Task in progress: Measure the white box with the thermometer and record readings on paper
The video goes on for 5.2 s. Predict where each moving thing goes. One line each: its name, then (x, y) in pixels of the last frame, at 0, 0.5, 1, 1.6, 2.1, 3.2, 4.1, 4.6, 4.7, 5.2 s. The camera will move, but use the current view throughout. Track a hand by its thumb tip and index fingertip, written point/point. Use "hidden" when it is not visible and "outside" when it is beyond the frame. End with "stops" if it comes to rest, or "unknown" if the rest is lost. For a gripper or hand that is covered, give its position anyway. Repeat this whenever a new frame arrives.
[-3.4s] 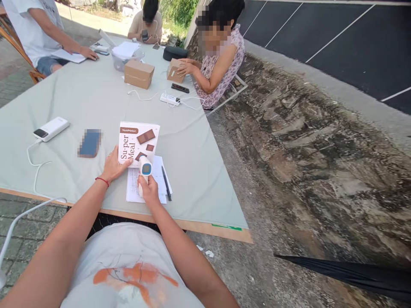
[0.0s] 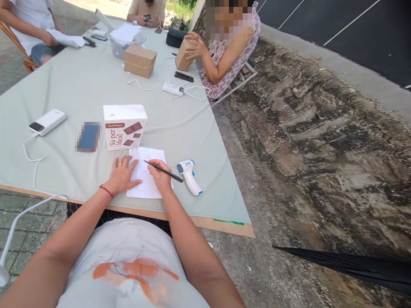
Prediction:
white and blue infrared thermometer: (189, 175) (189, 175) (189, 175) (189, 175) (189, 175) (189, 175) (192, 176) (170, 156) (148, 153) (133, 153)
black pen: (164, 171) (158, 170) (156, 170) (156, 170) (157, 170) (157, 170) (154, 170) stops
right hand: (149, 164)/(149, 162) (144, 168)/(144, 169) (143, 169)/(143, 170) (144, 169)/(143, 170) (144, 169)/(144, 170) (146, 169)/(146, 170) (171, 168)/(167, 158) (166, 160)/(163, 167) (145, 158)/(145, 164) (128, 156)/(131, 163)

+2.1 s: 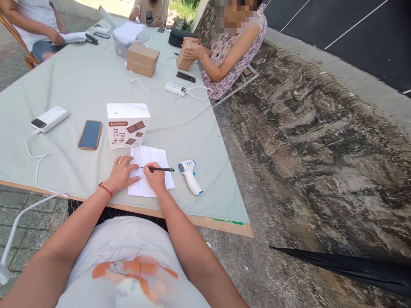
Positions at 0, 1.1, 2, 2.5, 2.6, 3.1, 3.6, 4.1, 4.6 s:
white and blue infrared thermometer: (189, 175) (189, 175) (192, 175) (172, 155) (150, 151) (135, 152) (136, 151) (150, 155) (167, 161)
left hand: (139, 178)/(137, 168) (139, 178)/(137, 168) (123, 143)/(113, 128) (116, 141)/(112, 132) (114, 141)/(113, 131) (115, 141)/(114, 132) (121, 145)/(114, 132) (120, 146)/(106, 129) (118, 143)/(106, 128)
right hand: (145, 168)/(145, 169) (147, 168)/(146, 169) (171, 167)/(167, 157) (167, 159)/(164, 166) (146, 156)/(146, 163) (129, 154)/(132, 161) (129, 153)/(131, 158) (142, 162)/(144, 163) (160, 170)/(158, 164)

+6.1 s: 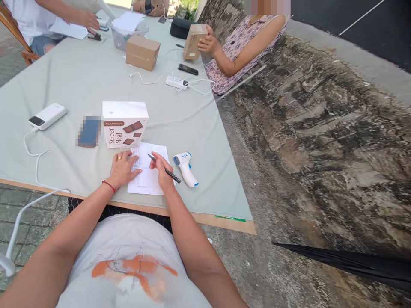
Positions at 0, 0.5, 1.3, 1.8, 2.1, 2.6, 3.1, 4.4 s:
black pen: (164, 169) (160, 169) (159, 168) (159, 168) (160, 168) (159, 169) (159, 169) (151, 164)
left hand: (140, 171)/(138, 159) (140, 170)/(137, 160) (140, 171)/(137, 160) (140, 170)/(138, 160) (140, 171)/(137, 160) (140, 170)/(138, 160) (140, 170)/(138, 160) (117, 139)/(108, 127)
right hand: (156, 160)/(150, 157) (145, 167)/(143, 166) (145, 167)/(143, 166) (145, 167)/(143, 167) (146, 166)/(144, 166) (146, 167)/(144, 167) (147, 166)/(145, 166) (180, 171)/(187, 167)

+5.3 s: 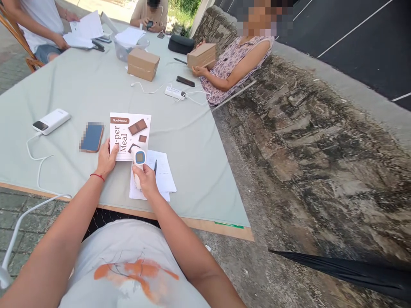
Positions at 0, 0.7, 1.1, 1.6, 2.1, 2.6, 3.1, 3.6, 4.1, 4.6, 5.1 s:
white and blue infrared thermometer: (139, 162) (137, 162) (165, 162) (175, 160) (181, 167) (183, 174) stops
black pen: (155, 168) (155, 168) (155, 168) (155, 168) (155, 168) (159, 170) (169, 176) (163, 174) stops
left hand: (117, 145)/(117, 139) (125, 150)/(116, 139) (123, 148)/(113, 134) (120, 148)/(110, 135) (124, 156)/(120, 154) (139, 175)/(138, 170) stops
right hand: (133, 166)/(134, 170) (132, 167)/(133, 167) (156, 173)/(155, 165) (169, 170)/(175, 162) (165, 170)/(168, 167) (158, 169)/(157, 162) (150, 172)/(148, 170) (146, 172)/(145, 172) stops

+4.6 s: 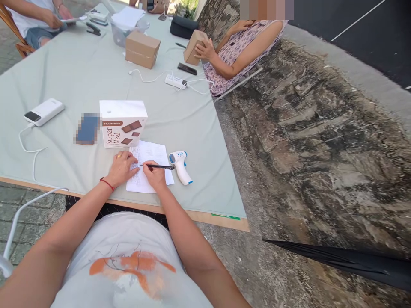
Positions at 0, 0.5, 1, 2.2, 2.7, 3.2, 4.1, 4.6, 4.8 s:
white Super Meal box: (123, 124) (123, 124) (123, 124) (123, 124) (123, 124) (123, 124) (130, 130) stops
white and blue infrared thermometer: (180, 167) (180, 167) (180, 167) (180, 167) (180, 167) (178, 161) (141, 157) stops
black pen: (158, 166) (159, 166) (158, 166) (159, 167) (154, 167) (151, 161) stops
left hand: (137, 168)/(136, 163) (137, 168)/(136, 163) (137, 168)/(136, 163) (137, 168)/(136, 163) (121, 153)/(115, 148) (119, 142)/(104, 125) (121, 144)/(113, 132) (124, 147)/(115, 132) (124, 148)/(113, 131)
right hand: (144, 165)/(142, 165) (144, 165)/(142, 165) (145, 165)/(143, 165) (146, 165)/(144, 165) (160, 161)/(151, 154) (174, 167)/(182, 164) (136, 160)/(136, 165) stops

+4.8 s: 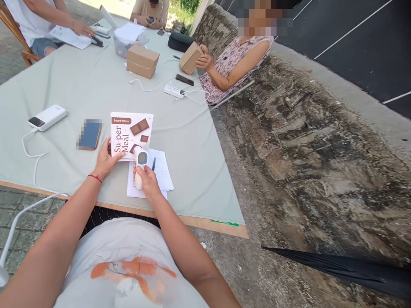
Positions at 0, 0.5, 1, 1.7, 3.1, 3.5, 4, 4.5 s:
white Super Meal box: (131, 136) (125, 132) stops
white and blue infrared thermometer: (141, 163) (158, 163) (173, 159) (183, 172) stops
black pen: (153, 164) (153, 164) (153, 164) (153, 172) (159, 177) stops
left hand: (125, 153)/(115, 137) (120, 150)/(104, 132) (118, 148)/(105, 131) (129, 161)/(128, 158) (138, 176)/(136, 172) stops
right hand: (136, 166)/(136, 170) (151, 169)/(151, 165) (168, 166)/(174, 160) (153, 166)/(157, 160) (145, 173)/(143, 174) stops

